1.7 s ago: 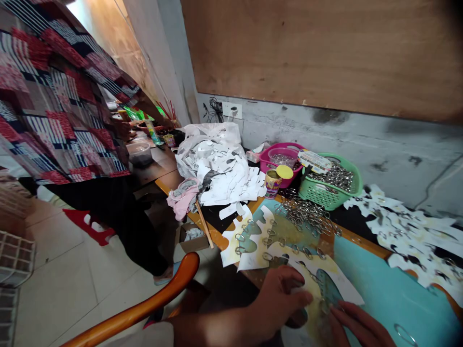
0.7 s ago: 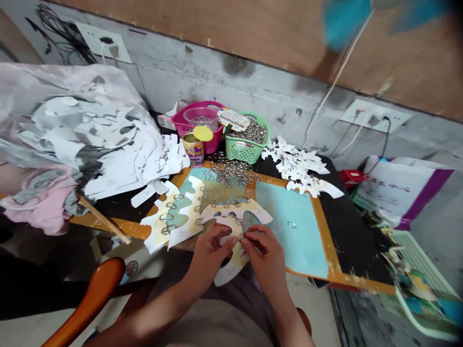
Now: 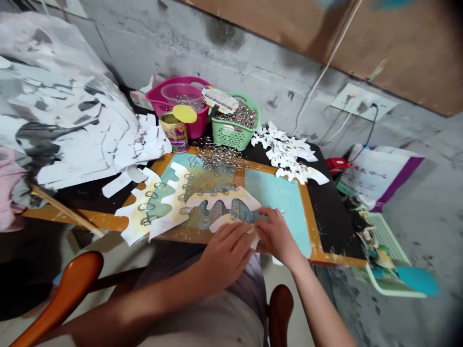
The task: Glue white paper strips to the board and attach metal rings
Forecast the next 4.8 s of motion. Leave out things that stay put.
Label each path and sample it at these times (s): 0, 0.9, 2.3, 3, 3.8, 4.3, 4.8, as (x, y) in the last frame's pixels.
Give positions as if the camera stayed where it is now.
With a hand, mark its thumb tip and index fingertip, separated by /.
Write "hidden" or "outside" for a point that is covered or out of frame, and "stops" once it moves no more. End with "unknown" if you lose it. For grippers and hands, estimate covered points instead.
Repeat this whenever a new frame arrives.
white notched paper strip with metal rings: (254, 237) (254, 237) (255, 239) (259, 245) (256, 241) (254, 239) (253, 238)
left hand: (246, 250)/(258, 236) (253, 232)/(254, 238) (256, 232)/(257, 232) (257, 240)/(262, 237) (255, 241)/(264, 240) (247, 235)/(251, 238) (243, 235)/(253, 235)
right hand: (261, 227)/(256, 230) (262, 237)/(256, 237) (264, 246)/(264, 227) (260, 248)/(252, 242) unknown

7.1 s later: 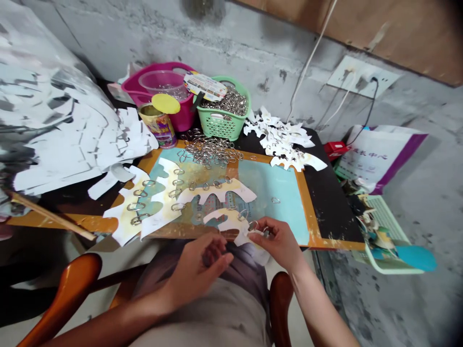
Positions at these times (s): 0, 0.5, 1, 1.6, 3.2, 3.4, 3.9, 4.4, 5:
white notched paper strip with metal rings: (240, 228) (228, 256) (225, 249) (230, 244) (226, 225) (226, 223) (223, 222) (224, 228) (223, 229)
left hand: (229, 252)/(227, 246) (230, 240)/(226, 248) unknown
right hand: (249, 235)/(254, 235) (239, 258)/(245, 264) (236, 249)/(235, 257) (236, 233)/(235, 248) (239, 208)/(244, 210) (238, 211)/(243, 207) (241, 211)/(241, 212) (233, 218)/(231, 217) (230, 217)/(225, 215)

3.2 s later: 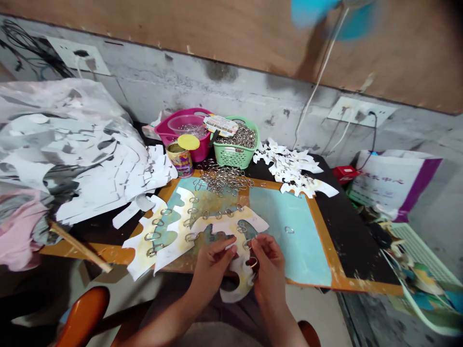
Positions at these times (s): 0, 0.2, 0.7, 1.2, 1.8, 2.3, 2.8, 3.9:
white notched paper strip with metal rings: (241, 258) (240, 256) (238, 255) (239, 262) (237, 263) (246, 260) (249, 259) (250, 260)
left hand: (239, 248)/(239, 241) (238, 246)/(238, 240) (233, 242)/(231, 235) (237, 247)/(234, 241) (235, 250)/(234, 244) (236, 296)/(229, 262) (242, 254)/(254, 236) (248, 254)/(251, 261)
right hand: (254, 239)/(259, 240) (252, 243)/(257, 238) (256, 243)/(255, 243) (247, 250)/(245, 249) (244, 249)/(239, 247) (259, 259)/(262, 267) (254, 251)/(251, 255) (258, 260)/(254, 263)

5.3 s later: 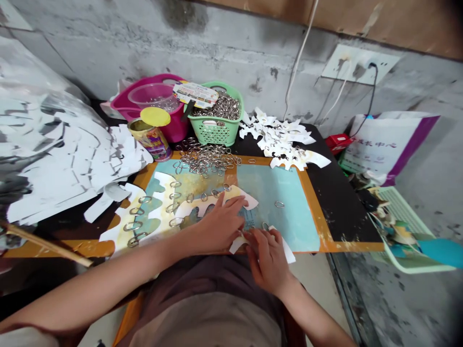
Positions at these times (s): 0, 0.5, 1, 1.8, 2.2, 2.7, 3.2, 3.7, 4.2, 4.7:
left hand: (237, 229)/(239, 232) (241, 237)/(245, 237) (234, 241)/(246, 222) (234, 239)/(233, 245) (232, 240)/(233, 245) (232, 241)/(237, 243) (228, 241)/(236, 244) (238, 237)/(240, 241) (233, 244)/(237, 243) (241, 240)/(244, 245)
right hand: (252, 248)/(248, 233) (253, 251)/(246, 232) (242, 247)/(240, 243) (245, 247)/(241, 246) (245, 238)/(240, 241) (246, 248)/(238, 246) (249, 251)/(240, 244) (248, 255)/(238, 249) (245, 257)/(239, 242) (247, 260)/(241, 244)

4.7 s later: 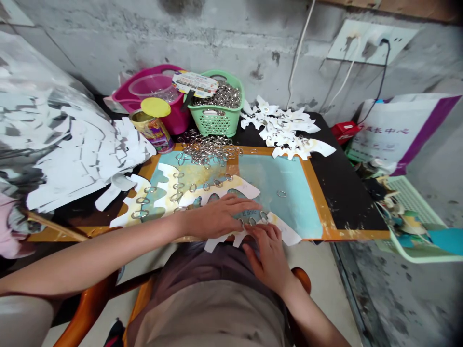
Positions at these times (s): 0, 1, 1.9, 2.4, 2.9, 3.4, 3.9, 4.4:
left hand: (242, 227)/(245, 232) (237, 225)/(250, 225) (235, 224)/(245, 228) (228, 223)/(241, 221) (233, 230)/(235, 239) (231, 229)/(236, 234) (227, 235)/(237, 233) (229, 247)/(242, 238)
right hand: (248, 245)/(243, 231) (250, 239)/(245, 229) (247, 235)/(241, 229) (245, 241)/(236, 231) (245, 241)/(241, 230) (243, 238)/(234, 224) (247, 240)/(238, 226) (249, 240)/(243, 227)

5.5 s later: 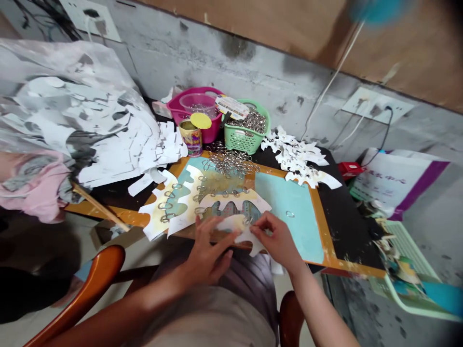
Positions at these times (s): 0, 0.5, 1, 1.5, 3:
white notched paper strip with metal rings: (246, 231) (243, 237) (233, 238) (230, 238) (241, 236)
left hand: (227, 250)/(237, 233) (246, 223)/(241, 231) (244, 227)/(225, 232) (239, 222)/(239, 220) unknown
right hand: (251, 227)/(256, 230) (248, 218)/(248, 220) (243, 218)/(251, 197) (256, 217)/(243, 199) (248, 223)/(249, 232)

